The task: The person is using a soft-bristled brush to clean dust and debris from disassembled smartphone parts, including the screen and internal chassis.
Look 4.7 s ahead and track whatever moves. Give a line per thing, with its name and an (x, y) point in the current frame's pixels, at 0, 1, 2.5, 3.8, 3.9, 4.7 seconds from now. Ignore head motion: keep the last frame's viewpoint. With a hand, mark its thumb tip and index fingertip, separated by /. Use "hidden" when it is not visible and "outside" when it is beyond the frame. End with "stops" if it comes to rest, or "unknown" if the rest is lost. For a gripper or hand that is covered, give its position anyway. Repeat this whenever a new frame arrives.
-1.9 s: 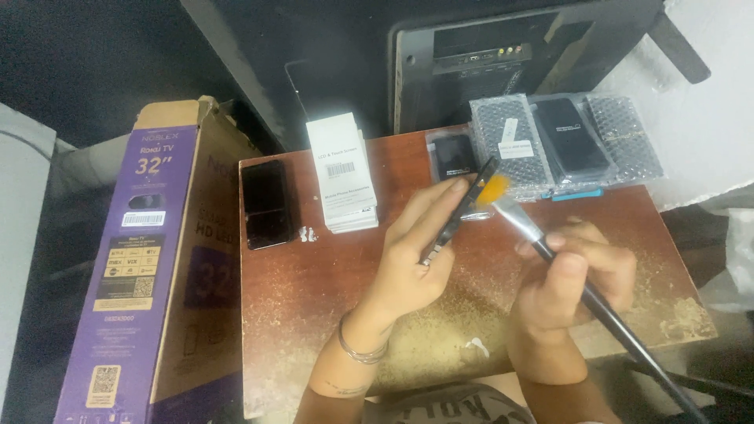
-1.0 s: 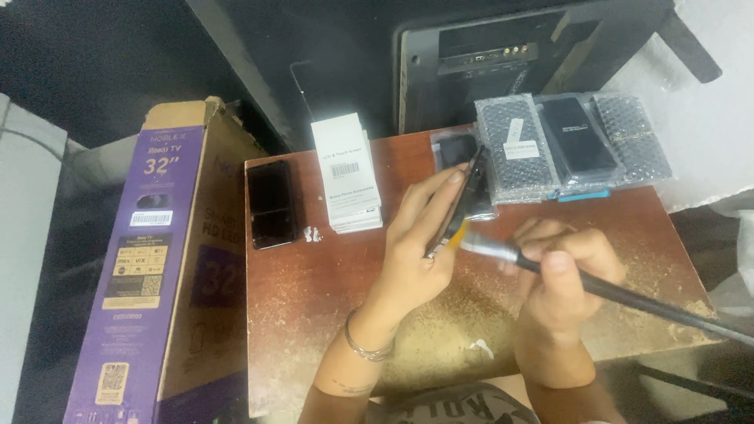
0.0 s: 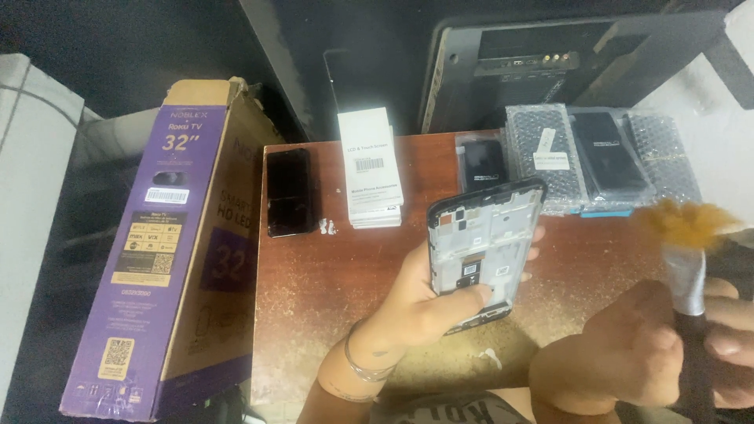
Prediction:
black-handled brush with yellow bristles: (693, 353) (648, 333) (729, 334) (670, 340) (661, 347) (668, 321)
cracked phone screen with metal chassis: (483, 253) (517, 229) (506, 267) (466, 255) (465, 253) (472, 256)
left hand: (493, 291)/(515, 224) (492, 267)/(526, 201) (489, 258)/(541, 254) (464, 249)/(479, 207) (463, 247)/(478, 205) (471, 252)/(484, 214)
right hand: (679, 303)/(646, 328) (670, 338)/(656, 318) outside/(718, 308) (679, 353)/(652, 324) (671, 347)/(646, 329) (680, 323)/(651, 314)

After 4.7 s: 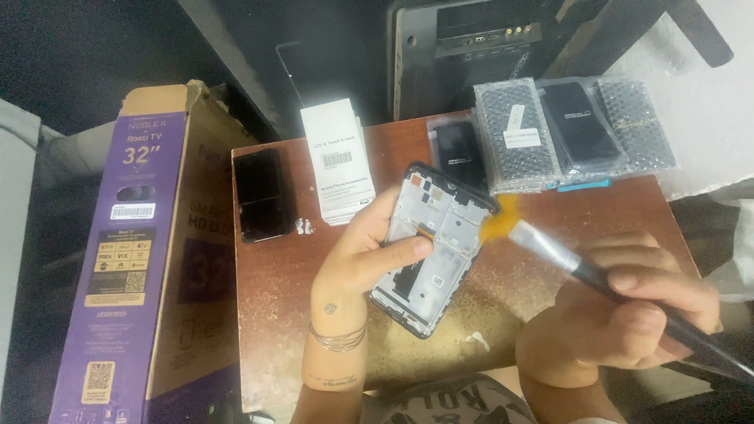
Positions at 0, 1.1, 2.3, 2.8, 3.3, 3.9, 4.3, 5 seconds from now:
black-handled brush with yellow bristles: (630, 298) (575, 319) (540, 248) (549, 261) (531, 259) (546, 258) (523, 287) (518, 289)
cracked phone screen with metal chassis: (431, 249) (348, 187) (425, 241) (423, 230) (417, 228) (421, 219) (415, 216) (413, 218)
left hand: (429, 245)/(441, 203) (335, 178)/(341, 132) (402, 197)/(399, 207) (363, 178)/(411, 160) (384, 193)/(428, 145) (380, 194)/(429, 145) (371, 193)/(419, 142) (372, 190)/(415, 143)
right hand: (642, 299)/(615, 291) (557, 309)/(532, 303) (522, 242)/(512, 231) (517, 244)/(519, 226) (505, 240)/(498, 226) (514, 240)/(500, 233) (495, 251)/(479, 239) (486, 241)/(469, 234)

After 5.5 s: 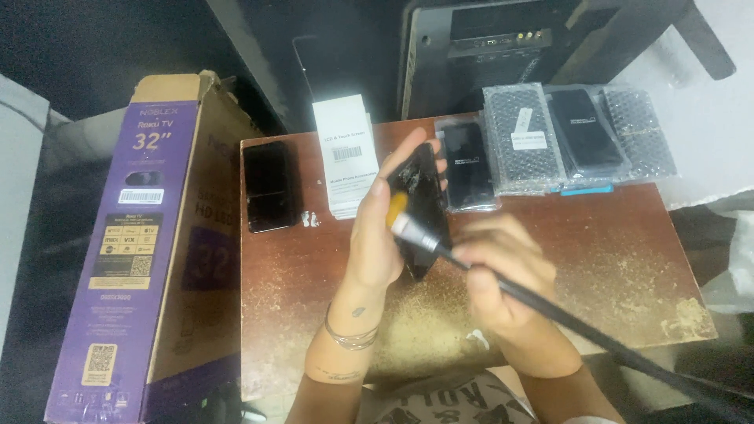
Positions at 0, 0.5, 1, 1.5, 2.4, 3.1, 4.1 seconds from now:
black-handled brush with yellow bristles: (524, 294) (511, 300) (505, 299) (488, 309) (507, 290) (519, 296) (552, 292)
cracked phone screen with metal chassis: (418, 210) (416, 210) (399, 200) (381, 195) (364, 195) (345, 193) (389, 198)
left hand: (385, 183)/(422, 136) (374, 178)/(423, 136) (339, 179)/(392, 127) (297, 179)/(353, 120) (268, 175)/(322, 119) (241, 190)/(275, 131) (292, 184)/(339, 127)
right hand: (485, 241)/(468, 230) (484, 251)/(468, 245) (462, 263)/(452, 249) (444, 270)/(438, 255) (455, 251)/(447, 241) (473, 245)/(461, 253) (496, 258)/(480, 259)

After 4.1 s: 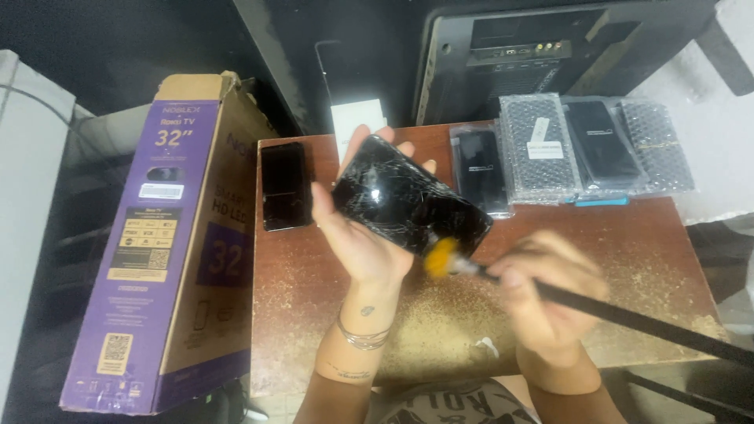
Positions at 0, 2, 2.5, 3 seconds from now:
black-handled brush with yellow bristles: (571, 300) hidden hidden (706, 295)
cracked phone screen with metal chassis: (410, 201) (275, 172) (285, 185) (287, 184)
left hand: (316, 185)/(364, 130) (272, 115)/(261, 128) (306, 151)/(271, 130) (310, 155)/(276, 137)

